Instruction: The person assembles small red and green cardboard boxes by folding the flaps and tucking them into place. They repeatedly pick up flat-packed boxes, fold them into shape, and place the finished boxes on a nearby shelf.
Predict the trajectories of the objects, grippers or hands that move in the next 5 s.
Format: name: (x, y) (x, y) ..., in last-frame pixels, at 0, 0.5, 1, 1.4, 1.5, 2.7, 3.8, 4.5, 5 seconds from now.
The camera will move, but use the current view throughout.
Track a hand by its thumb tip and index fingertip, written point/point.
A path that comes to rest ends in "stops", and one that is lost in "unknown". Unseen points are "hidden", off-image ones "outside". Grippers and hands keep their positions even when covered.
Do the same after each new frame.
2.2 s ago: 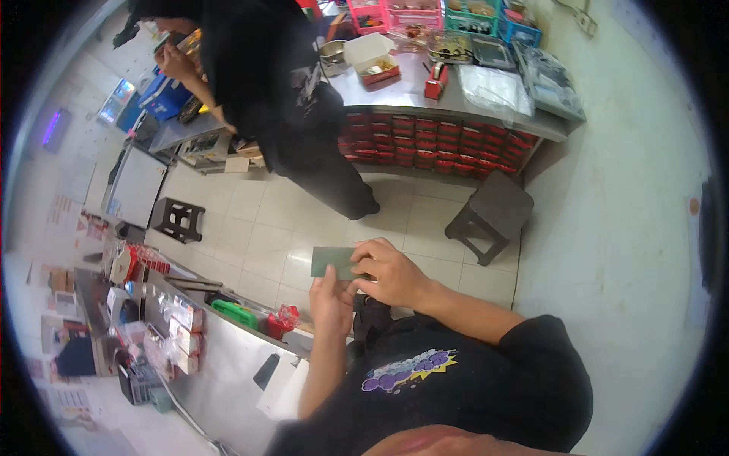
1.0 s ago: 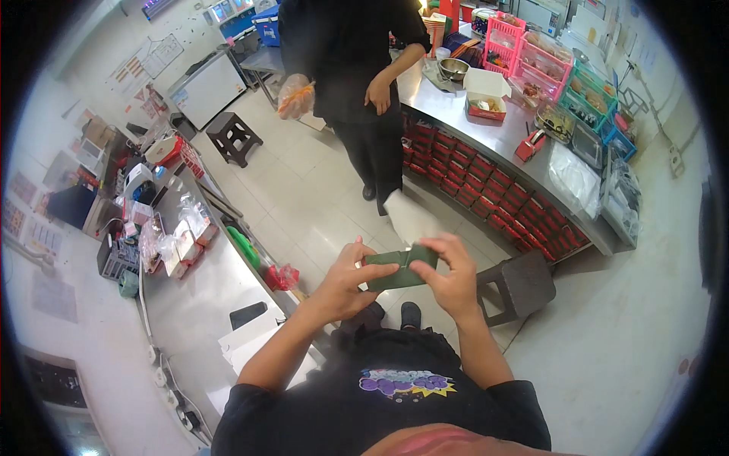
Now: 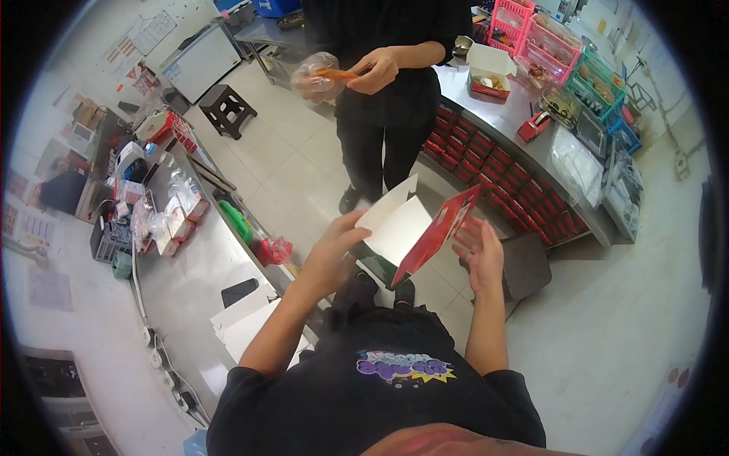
red and green cardboard box: (412, 231) (382, 254) (385, 271) (368, 241) (339, 218) (320, 238) (321, 240) (301, 235) (298, 236)
left hand: (354, 254)/(369, 232) (330, 266)/(347, 251) (320, 267)/(337, 250) (304, 241)/(301, 220) (352, 240)/(349, 224) (302, 256)/(304, 244) (303, 259)/(303, 248) (278, 257)/(276, 244) (278, 259)/(276, 246)
right hand: (484, 223)/(471, 220) (455, 221)/(449, 222) (421, 249)/(410, 248) (408, 223)/(409, 219) (373, 237)/(375, 228) (422, 108)/(404, 102) (481, 176)/(447, 193) (490, 196)/(454, 213) (415, 174)/(398, 193)

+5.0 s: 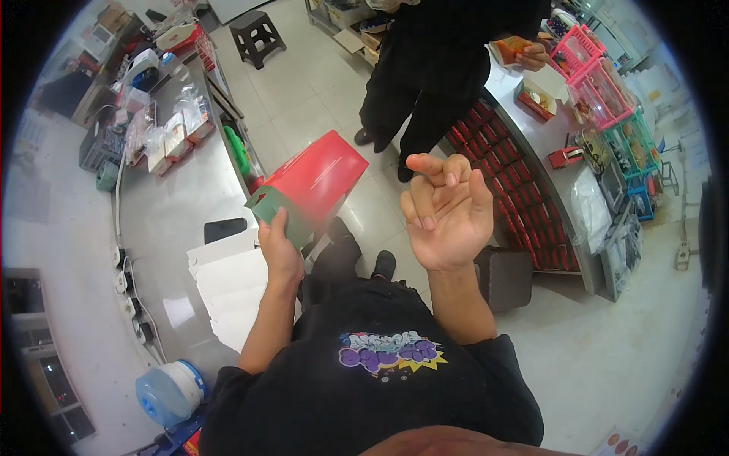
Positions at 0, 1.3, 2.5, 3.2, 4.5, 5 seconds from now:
red and green cardboard box: (309, 188) (148, 319) (138, 292) (184, 262) (264, 235) (298, 205)
left hand: (281, 209)/(281, 193) (164, 350)/(161, 347) (150, 309)/(143, 302) (180, 264)/(182, 250) (271, 275)/(251, 263) (270, 251)/(251, 234)
right hand: (478, 172)/(457, 187) (322, 219)/(331, 198) (195, 289)/(160, 287) (210, 256)/(197, 249) (295, 281)/(286, 266) (289, 270)/(277, 239)

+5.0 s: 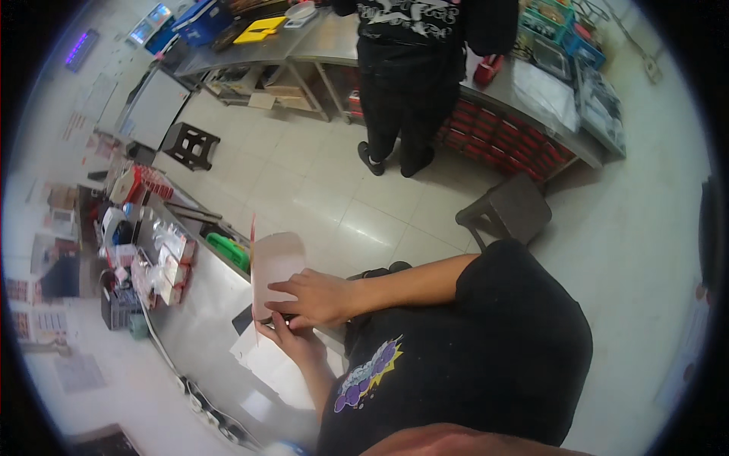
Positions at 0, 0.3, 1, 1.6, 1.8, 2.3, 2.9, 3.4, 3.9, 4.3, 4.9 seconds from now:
red and green cardboard box: (277, 268) (306, 276) (324, 304) (320, 302) (297, 295) (295, 300) (293, 291) (292, 307) (292, 324) (284, 314) (270, 373)
left hand: (275, 314)/(258, 309) (293, 320)/(304, 300) (294, 312)/(293, 302) (306, 329)/(292, 312) (288, 324)/(294, 307) (284, 324)/(284, 311) (286, 331)/(270, 321) (271, 337)/(265, 318) (272, 351)/(266, 341) (275, 357)/(282, 335) (291, 394)/(276, 400)
right hand: (297, 321)/(273, 302) (320, 226)/(324, 203) (326, 250)/(319, 268) (325, 247)/(319, 233) (316, 240)/(314, 242) (313, 270)/(303, 257) (305, 244)/(303, 247) (307, 266)/(307, 266) (300, 296)/(297, 281) (319, 295)/(284, 276) (278, 303)/(264, 284)

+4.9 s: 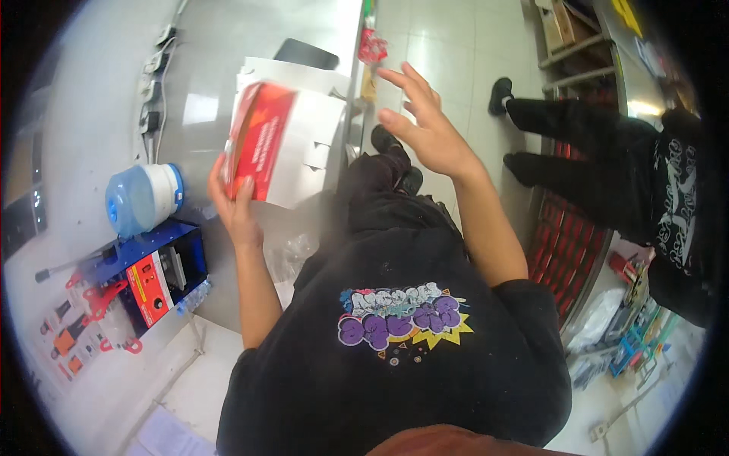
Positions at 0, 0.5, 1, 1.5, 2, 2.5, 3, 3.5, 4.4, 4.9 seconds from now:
red and green cardboard box: (259, 140) (228, 236) stops
red and green cardboard box: (302, 137) (302, 137) (282, 120) (244, 128) (337, 52) (382, 123) (401, 63) (353, 92) (368, 104) (439, 110)
left hand: (247, 180)/(225, 163) (282, 201)/(247, 190) (304, 59)/(262, 68) (216, 124)/(216, 119) (368, 163)/(365, 120) (350, 122)/(364, 106) (355, 111)/(366, 88) (338, 117)/(356, 99) (382, 146)/(388, 134) (393, 186)/(391, 131)
right hand: (381, 118)/(388, 76) (390, 149)/(396, 140) (396, 169)/(400, 160) (427, 163)/(431, 158) (353, 148)/(365, 76) (428, 163)/(424, 128) (417, 149)/(418, 117) (412, 164)/(421, 113) (409, 148)/(402, 131) (497, 112)/(499, 103)

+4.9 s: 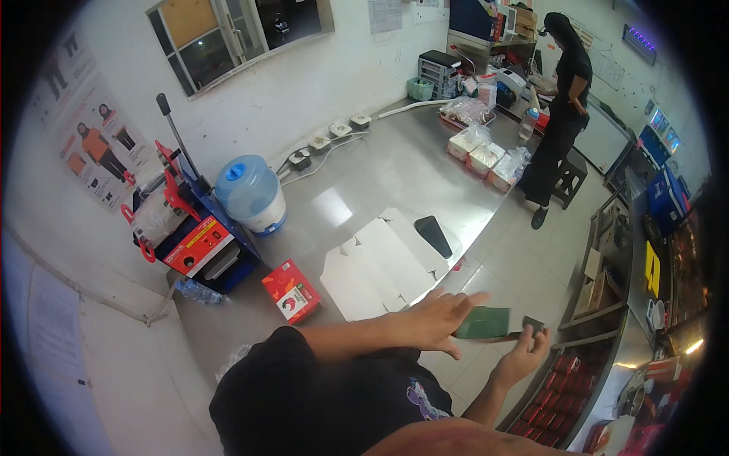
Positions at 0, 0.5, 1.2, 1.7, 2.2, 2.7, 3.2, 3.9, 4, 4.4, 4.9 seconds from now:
red and green cardboard box: (487, 323) (482, 322) (493, 318) (488, 320) (472, 332) (458, 331) (476, 286) (464, 312) (463, 300) (462, 300) (460, 288)
left hand: (458, 342)/(479, 312) (454, 336)/(480, 331) (453, 319)/(461, 285) (432, 287)/(429, 293) (447, 286)/(458, 279) (452, 278)/(464, 266) (467, 295)/(475, 288) (478, 287)/(484, 286) (472, 281)/(479, 275) (464, 270)/(472, 258) (476, 288)/(486, 276)
right hand: (528, 331)/(532, 327) (500, 330)/(512, 325) (535, 334)/(540, 326) (520, 347)/(529, 344) (501, 355)/(518, 337) (498, 344)/(504, 326) (457, 332)/(472, 311) (490, 336)/(514, 306) (466, 331)/(501, 299) (480, 340)/(507, 293) (480, 314)/(492, 294)

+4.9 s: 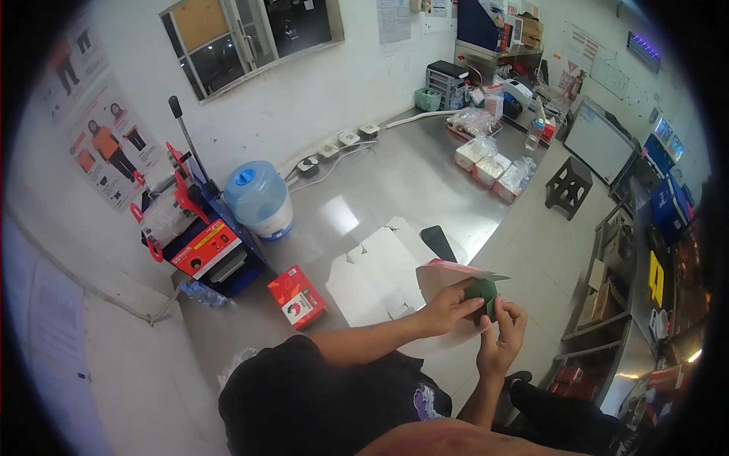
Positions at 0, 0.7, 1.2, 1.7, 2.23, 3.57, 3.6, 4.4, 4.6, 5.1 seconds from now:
red and green cardboard box: (465, 296) (472, 312) (474, 309) (472, 297) (465, 309) (466, 344) (466, 344) (453, 314) (470, 318) (470, 325)
left hand: (480, 296)/(490, 285) (466, 324)/(482, 311) (454, 314)/(469, 295) (446, 308)/(446, 282) (444, 312)/(441, 294) (433, 334)/(446, 303) (436, 339)/(447, 303) (435, 308)/(430, 286) (434, 307)/(438, 290) (441, 296)/(449, 281)
right hand: (484, 322)/(496, 303) (491, 326)/(499, 311) (461, 326)/(469, 327) (460, 322)/(471, 309) (510, 335)/(531, 319) (498, 342)/(498, 330) (499, 342)/(499, 330) (487, 332)/(496, 317) (501, 333)/(506, 323) (490, 333)/(492, 324)

